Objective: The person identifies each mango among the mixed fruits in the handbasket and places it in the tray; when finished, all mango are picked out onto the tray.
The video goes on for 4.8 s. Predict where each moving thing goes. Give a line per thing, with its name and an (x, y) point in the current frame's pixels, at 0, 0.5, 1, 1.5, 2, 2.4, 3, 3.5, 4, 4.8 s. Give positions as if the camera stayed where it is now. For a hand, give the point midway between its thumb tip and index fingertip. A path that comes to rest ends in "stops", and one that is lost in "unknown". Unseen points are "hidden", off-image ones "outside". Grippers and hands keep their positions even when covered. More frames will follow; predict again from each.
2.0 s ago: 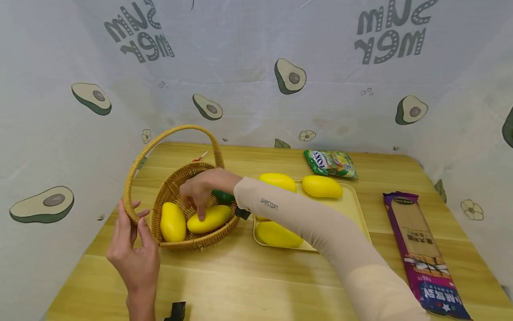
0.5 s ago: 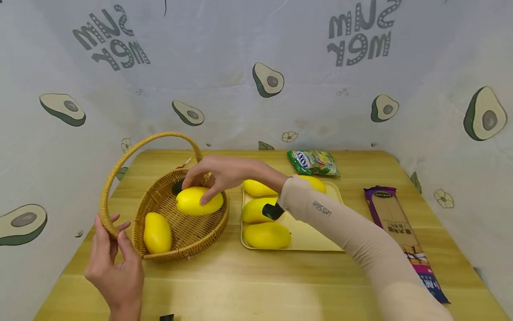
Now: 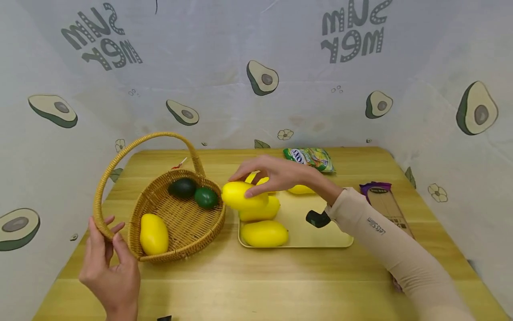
yellow mango: (244, 195) (286, 205) (305, 205) (307, 206) (306, 205) stops
right hand: (246, 192) (289, 204) (309, 203) (311, 204) (309, 203) (308, 203) (305, 197) (231, 197) (162, 226) (150, 214)

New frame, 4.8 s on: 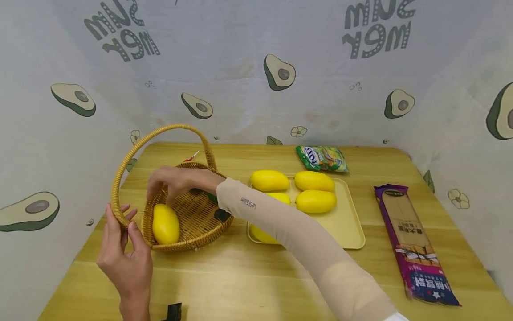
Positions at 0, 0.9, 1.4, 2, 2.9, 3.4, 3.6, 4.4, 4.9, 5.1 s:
yellow mango: (165, 224) (177, 221) (186, 223) (193, 210) (288, 196) (311, 213) (319, 218) (326, 229) stops
right hand: (163, 205) (184, 210) (202, 210) (204, 199) (310, 196) (334, 217) (342, 222) (348, 235) stops

